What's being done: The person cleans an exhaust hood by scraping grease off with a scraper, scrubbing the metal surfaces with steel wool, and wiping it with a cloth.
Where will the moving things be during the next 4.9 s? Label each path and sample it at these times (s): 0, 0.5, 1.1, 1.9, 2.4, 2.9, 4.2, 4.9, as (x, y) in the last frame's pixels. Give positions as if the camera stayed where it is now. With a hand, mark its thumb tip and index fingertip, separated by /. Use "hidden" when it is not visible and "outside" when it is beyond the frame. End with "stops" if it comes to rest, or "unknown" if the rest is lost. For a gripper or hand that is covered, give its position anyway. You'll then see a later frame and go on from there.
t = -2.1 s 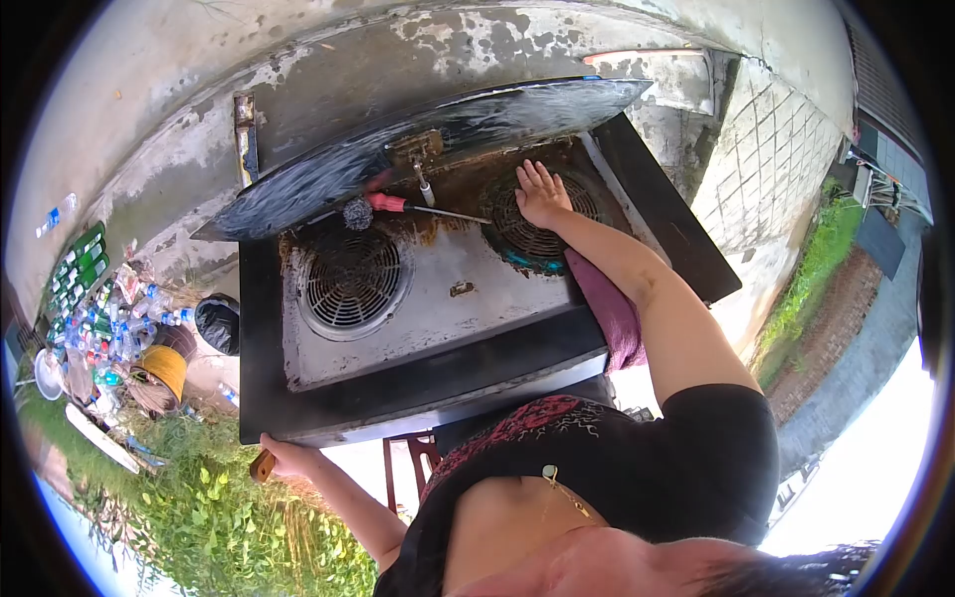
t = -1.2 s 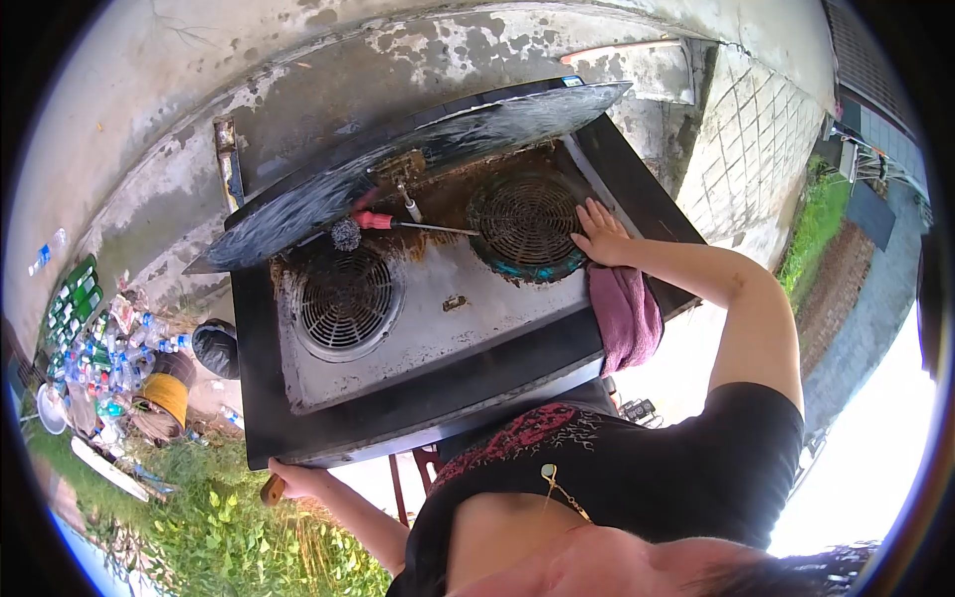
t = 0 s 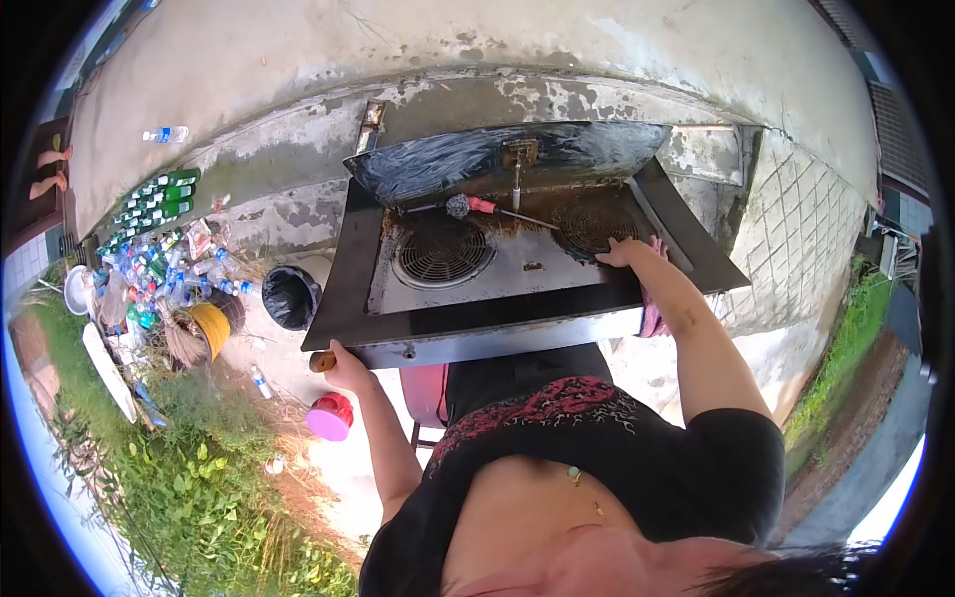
metal scraper with wooden handle: (322, 361) (309, 364) (656, 322) (675, 275) (701, 279) (724, 295) (756, 330) (641, 204)
left hand: (330, 338)/(336, 346) (321, 344)/(329, 352) (666, 354)/(666, 320) (676, 274)/(674, 267) (705, 292)/(702, 283) (735, 310)/(726, 296) (765, 350)/(755, 338) (650, 199)/(649, 193)
right hand: (592, 259)/(602, 243) (628, 285)/(639, 267) (697, 305)/(666, 272) (745, 314)/(725, 251) (749, 324)/(728, 255) (728, 338)/(732, 264) (755, 364)/(727, 263) (682, 300)/(707, 273)

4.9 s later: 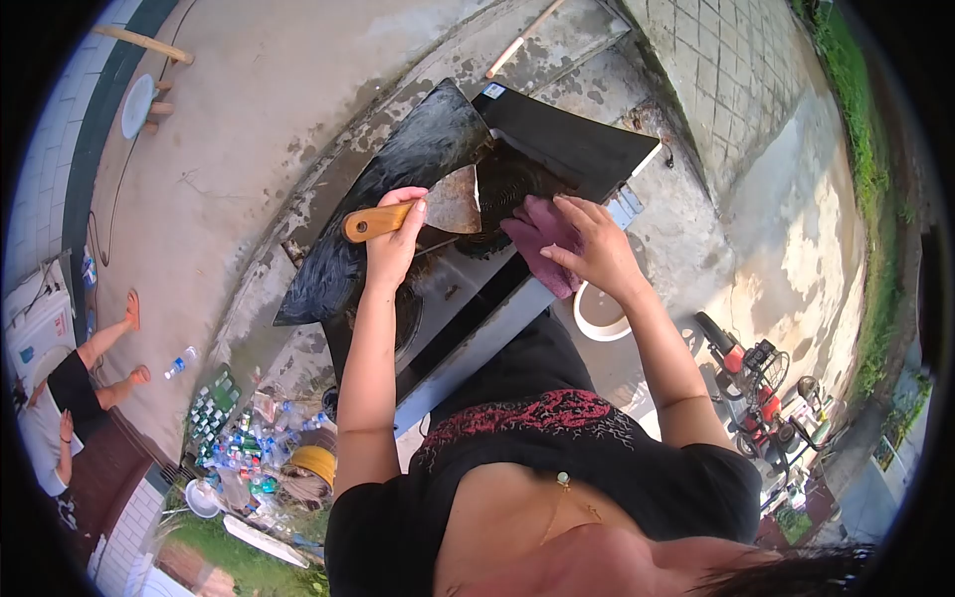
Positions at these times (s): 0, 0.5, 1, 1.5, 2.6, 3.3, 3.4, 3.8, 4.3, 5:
metal scraper with wooden handle: (418, 213) (425, 194) (520, 216) (507, 247) hidden (317, 449) (321, 452) (334, 465) stops
purple and gray cloth: (545, 242) (478, 318) (598, 199) (601, 197) (599, 195) (576, 228) (521, 262) (512, 318) (504, 298) (504, 298)
left hand: (420, 202)/(421, 194) (427, 190)/(423, 180) (521, 212)/(532, 195) (503, 245)/(523, 225) (462, 252)/(481, 220) (337, 454)/(323, 456) (333, 450)/(324, 458) (334, 445)/(347, 446) stops
right hand: (547, 249)/(563, 194) (497, 324)/(507, 304) (603, 216)/(615, 217) (609, 216)/(619, 216) (608, 213)/(616, 214) (525, 204)/(529, 200) (472, 244)/(477, 240) (458, 311)/(454, 301) (510, 216)/(518, 181) (451, 226)/(447, 211)

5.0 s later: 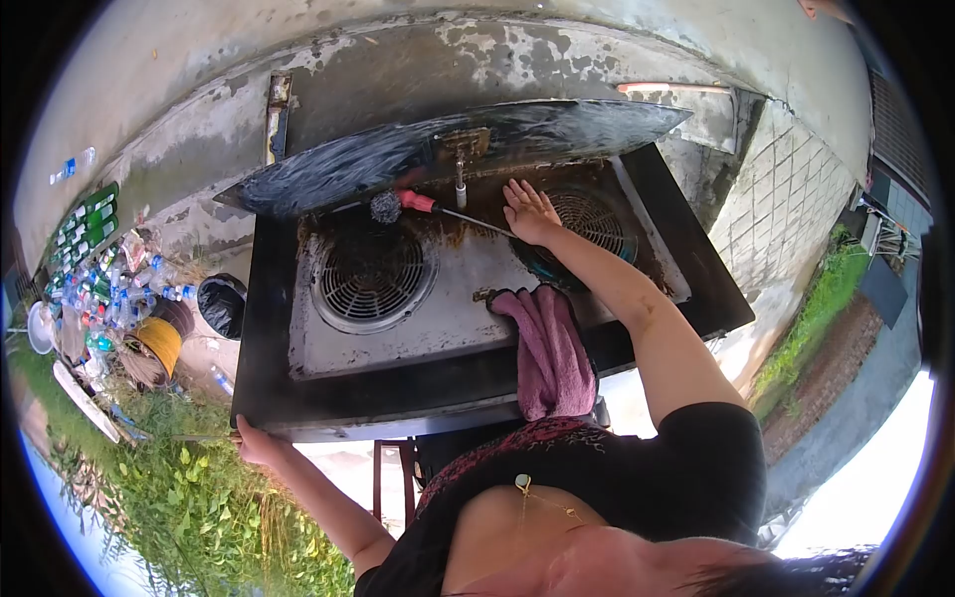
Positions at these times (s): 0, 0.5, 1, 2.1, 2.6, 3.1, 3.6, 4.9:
right hand: (508, 209)/(509, 187) (490, 239)/(475, 223) (534, 201)/(529, 181) (584, 202)/(603, 187) (555, 266)/(534, 243) (523, 251)/(513, 222) (528, 224)/(526, 199) (586, 230)/(576, 207)

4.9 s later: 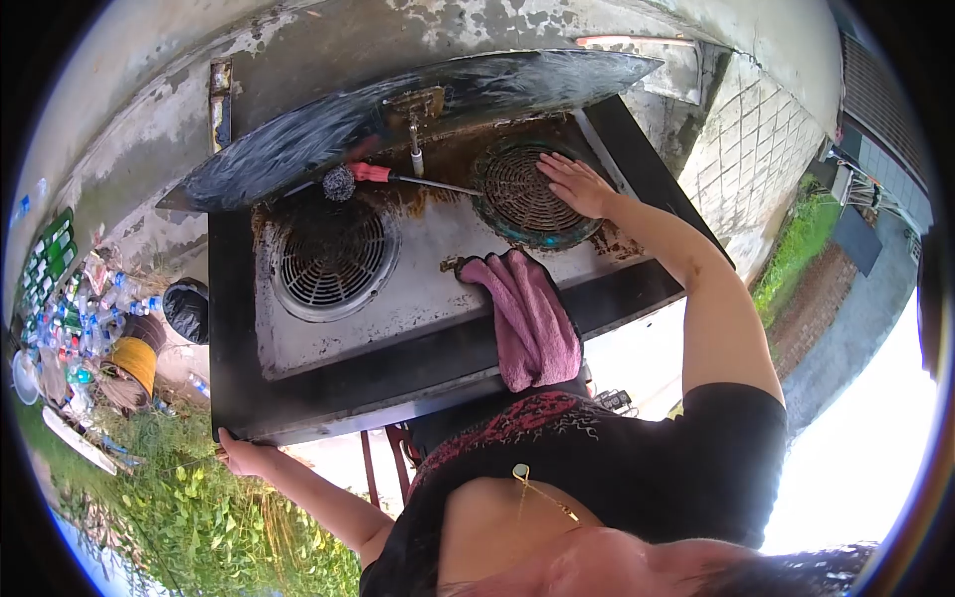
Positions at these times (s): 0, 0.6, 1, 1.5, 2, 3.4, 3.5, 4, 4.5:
purple and gray cloth: (531, 316) (531, 316) (557, 311) (577, 212) (567, 187) (458, 206) (452, 184) (485, 208) (533, 179)
right hand: (553, 186)/(541, 163) (532, 200)/(540, 184) (556, 284)/(542, 257) (592, 223)/(586, 193) (584, 173)/(586, 160) (475, 211)/(464, 200) (468, 181)/(460, 164) (487, 229)/(487, 217) (566, 250)/(559, 237)

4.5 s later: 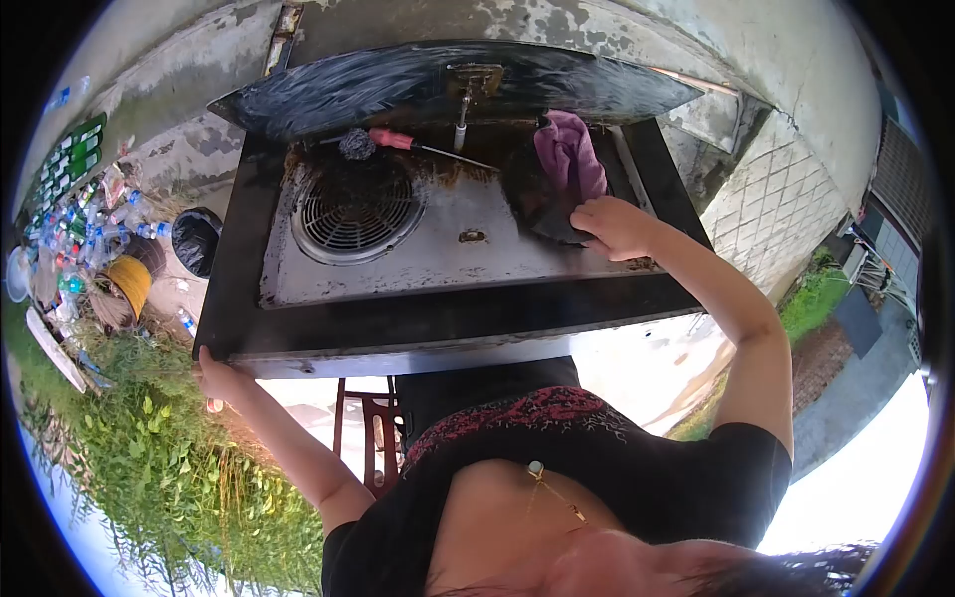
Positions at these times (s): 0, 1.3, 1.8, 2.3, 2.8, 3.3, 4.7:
metal scraper with wooden handle: hidden (182, 371) (178, 358) (174, 379) (359, 242) (435, 122) (384, 153)
purple and gray cloth: (564, 176) (685, 226) (662, 293) stops
left hand: (199, 345)/(205, 348) (203, 343)/(203, 340) (202, 343)/(203, 340) (195, 376)/(204, 369) (375, 302)/(365, 258) (217, 327)/(210, 341) (215, 341)/(217, 353)
right hand: (583, 246)/(579, 231) (747, 252)/(734, 227) (650, 343)/(647, 342) (489, 342)/(481, 302) (418, 284)/(402, 239) (455, 159)/(430, 128) (415, 181)/(400, 145)

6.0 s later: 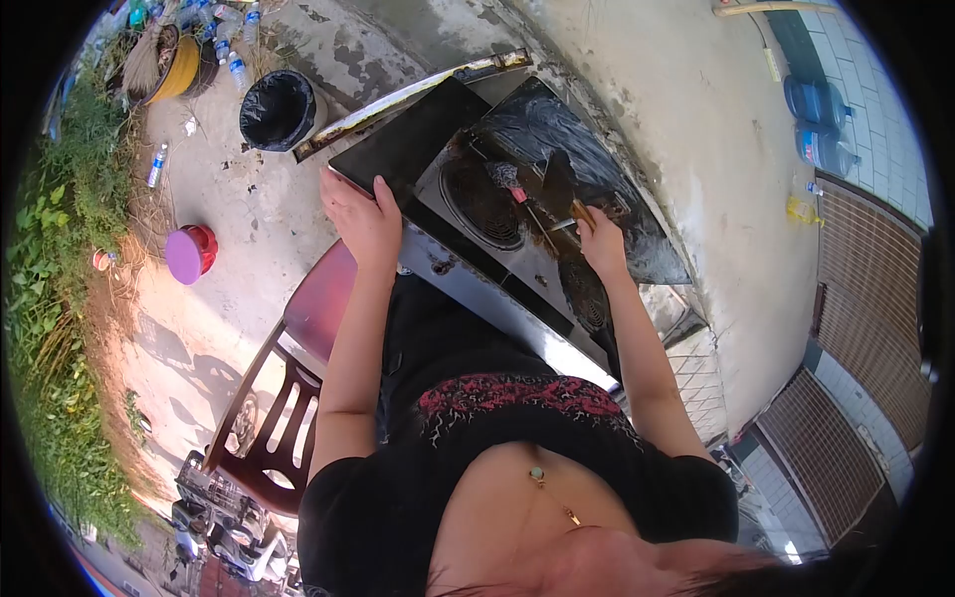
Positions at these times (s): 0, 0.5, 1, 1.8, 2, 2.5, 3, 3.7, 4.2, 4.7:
metal scraper with wooden handle: (569, 199) (609, 297) (625, 328) stops
steel wool ball: (504, 175) (504, 175) (506, 172) (554, 115) (601, 172) (571, 113) (595, 135) (631, 184) (609, 155) (573, 118)
left hand: (372, 175)/(330, 168) (509, 186)/(500, 178) (512, 182)/(495, 161) (562, 127)/(555, 112) (593, 184)/(605, 165) (570, 125)/(573, 105) (590, 153)/(603, 134) (623, 196)/(639, 185) (599, 169)/(616, 155) (562, 133)/(580, 113)
right hand: (579, 219)/(586, 207) (607, 320)/(620, 305) (611, 348)/(628, 342) (614, 349)/(629, 343) stops

